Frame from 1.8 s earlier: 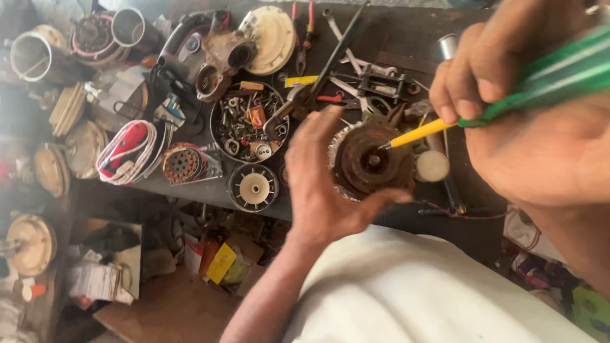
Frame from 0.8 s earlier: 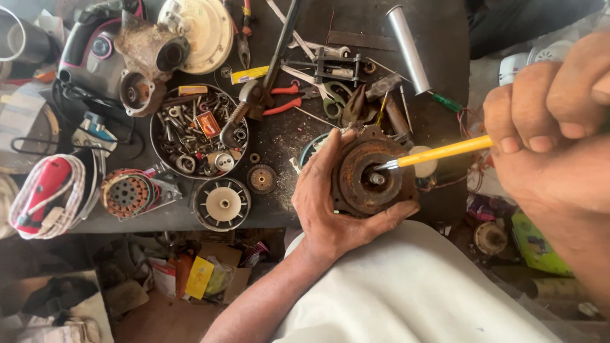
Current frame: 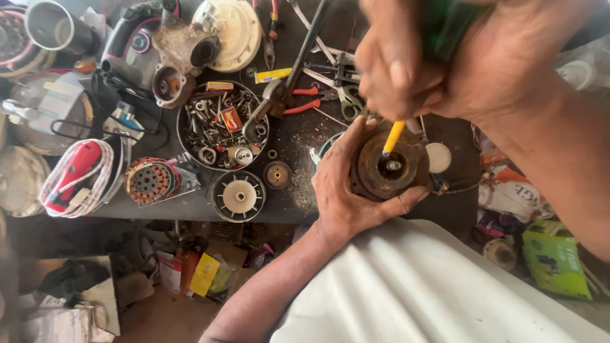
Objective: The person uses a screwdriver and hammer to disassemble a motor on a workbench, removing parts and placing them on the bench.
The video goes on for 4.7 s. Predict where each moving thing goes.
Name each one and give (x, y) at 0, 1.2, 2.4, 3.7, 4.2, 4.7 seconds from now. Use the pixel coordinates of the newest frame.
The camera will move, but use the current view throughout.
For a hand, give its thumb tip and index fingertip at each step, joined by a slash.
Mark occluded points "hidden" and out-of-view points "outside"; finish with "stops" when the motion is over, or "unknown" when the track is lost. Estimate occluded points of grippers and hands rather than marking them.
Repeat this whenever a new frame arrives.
green-handled screwdriver with yellow shaft: (402, 116) (547, 163) (430, 69) (485, 75) (477, 87) (485, 106)
motor with rusty round flange: (389, 164) (390, 163) (398, 162) (397, 174) (393, 172) (386, 169)
left hand: (423, 194)/(359, 118) (426, 189)/(353, 114) (433, 204)/(362, 121) (425, 197)/(377, 141) (423, 199)/(372, 140) (416, 191)/(368, 137)
right hand: outside/(413, 74) outside/(570, 137) (416, 16)/(430, 5) (490, 64)/(503, 37) (479, 96)/(486, 59) (504, 131)/(511, 86)

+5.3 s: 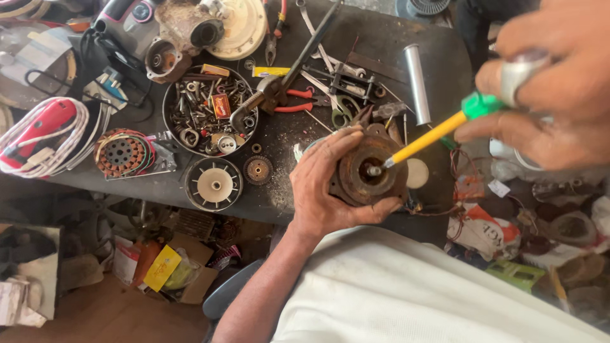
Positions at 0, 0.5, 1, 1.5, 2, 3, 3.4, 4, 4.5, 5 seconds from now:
green-handled screwdriver with yellow shaft: (461, 117) (447, 96) (457, 106) (482, 149) (479, 197) (464, 191) (434, 183) (440, 152) (439, 177) (445, 218)
motor with rusty round flange: (371, 169) (371, 166) (368, 172) (369, 176) (368, 179) (354, 178) (352, 180) stops
left hand: (394, 199)/(359, 135) (394, 194)/(356, 133) (391, 203)/(355, 139) (393, 205)/(358, 143) (394, 218)/(356, 147) (366, 223)/(338, 145) (363, 226)/(336, 146) (361, 226)/(335, 148) stops
right hand: (476, 141)/(487, 91) (456, 120)/(478, 74) (456, 136)/(499, 98) (494, 178)/(495, 128) (493, 206)/(495, 198) (503, 225)/(472, 199) (441, 203)/(469, 187) (456, 159)/(440, 142) (456, 196)/(450, 168) (464, 242)/(474, 205)

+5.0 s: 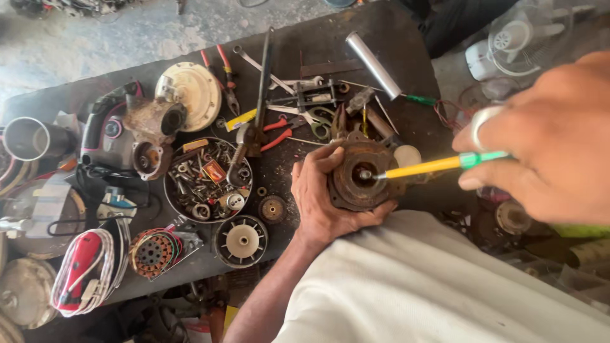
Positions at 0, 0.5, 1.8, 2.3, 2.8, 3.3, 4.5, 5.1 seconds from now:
green-handled screwdriver with yellow shaft: (457, 162) (463, 202) (463, 125) (434, 112) (441, 113) (391, 52) (430, 95) (425, 135)
motor with rusty round flange: (362, 173) (363, 173) (361, 158) (366, 155) stops
left hand: (391, 203)/(336, 153) (386, 205)/(334, 154) (390, 187)/(335, 140) (396, 184)/(340, 137) (399, 188)/(342, 144) (402, 192)/(348, 147) (398, 186)/(343, 142) (394, 185)/(341, 139)
right hand: (484, 175)/(476, 140) (480, 219)/(469, 199) (510, 134)/(496, 121) (448, 122)/(452, 98) (468, 118)/(494, 97) (426, 39)/(397, 40) (447, 97)/(414, 94) (494, 139)/(468, 126)

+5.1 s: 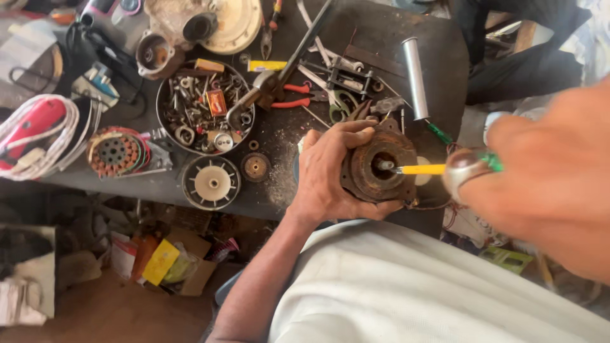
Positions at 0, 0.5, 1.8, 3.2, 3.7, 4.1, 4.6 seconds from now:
green-handled screwdriver with yellow shaft: (444, 169) (472, 185) (505, 177) (432, 189) (465, 134) (436, 194) (441, 163)
motor with rusty round flange: (381, 165) (367, 166) (357, 165) (360, 169) (364, 166) (364, 168) (359, 171)
left hand: (390, 204)/(362, 133) (378, 205)/(349, 134) (364, 203)/(337, 130) (368, 210)/(342, 134) (371, 211)/(346, 132) (365, 208)/(343, 133) (367, 211)/(342, 137)
right hand: (510, 203)/(489, 179) (476, 199)/(456, 169) (499, 205)/(482, 177) (464, 209)/(464, 196) (490, 135)/(467, 118) (474, 226)/(445, 192) (494, 184)/(453, 166)

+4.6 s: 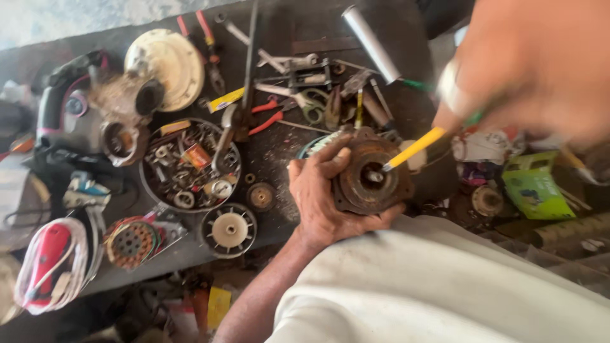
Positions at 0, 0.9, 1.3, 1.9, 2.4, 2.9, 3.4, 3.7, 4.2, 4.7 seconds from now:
green-handled screwdriver with yellow shaft: (441, 131) (482, 185) (489, 164) (526, 175) (447, 119) (433, 72) (500, 76) (474, 84) (438, 117) (454, 88)
motor with rusty round flange: (371, 174) (368, 174) (369, 175) (362, 165) (372, 158) (378, 165) (383, 150) (381, 150) (380, 154) (375, 150)
left hand: (395, 205)/(342, 152) (390, 209)/(343, 152) (391, 207)/(343, 155) (386, 199)/(340, 148) (399, 188)/(345, 138) (413, 191)/(350, 143) (417, 179)/(356, 129) (417, 180)/(354, 127) (415, 187)/(352, 133) (407, 182)/(348, 132)
right hand: (501, 129)/(454, 128) (507, 202)/(479, 180) (510, 186)/(481, 157) (515, 182)/(503, 159) (496, 116)/(492, 102) (456, 56)/(424, 60) (509, 103)/(495, 90) (514, 83)/(540, 58) (501, 110)/(515, 82) (475, 80)/(446, 81)

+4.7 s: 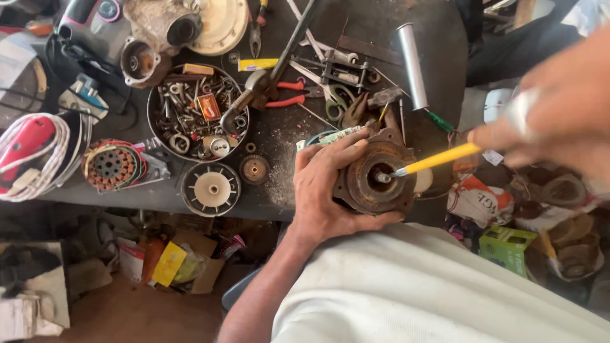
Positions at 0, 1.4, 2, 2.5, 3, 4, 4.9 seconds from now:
green-handled screwdriver with yellow shaft: (475, 148) (486, 145) (486, 191) (450, 137) (464, 172) (499, 221) (462, 187)
motor with rusty round flange: (377, 175) (389, 172) (384, 169) (383, 169) (382, 168) (352, 167) (362, 165)
left hand: (394, 217)/(359, 147) (409, 213)/(372, 141) (406, 209)/(363, 141) (406, 210)/(366, 140) (403, 207)/(360, 141) (361, 211)/(328, 139) (356, 208)/(351, 160)
right hand: (497, 149)/(471, 138) (515, 149)/(525, 131) (534, 227)/(550, 193) (523, 132)/(464, 133) (505, 194)/(460, 169) (507, 240)/(498, 207) (475, 198)/(474, 170)

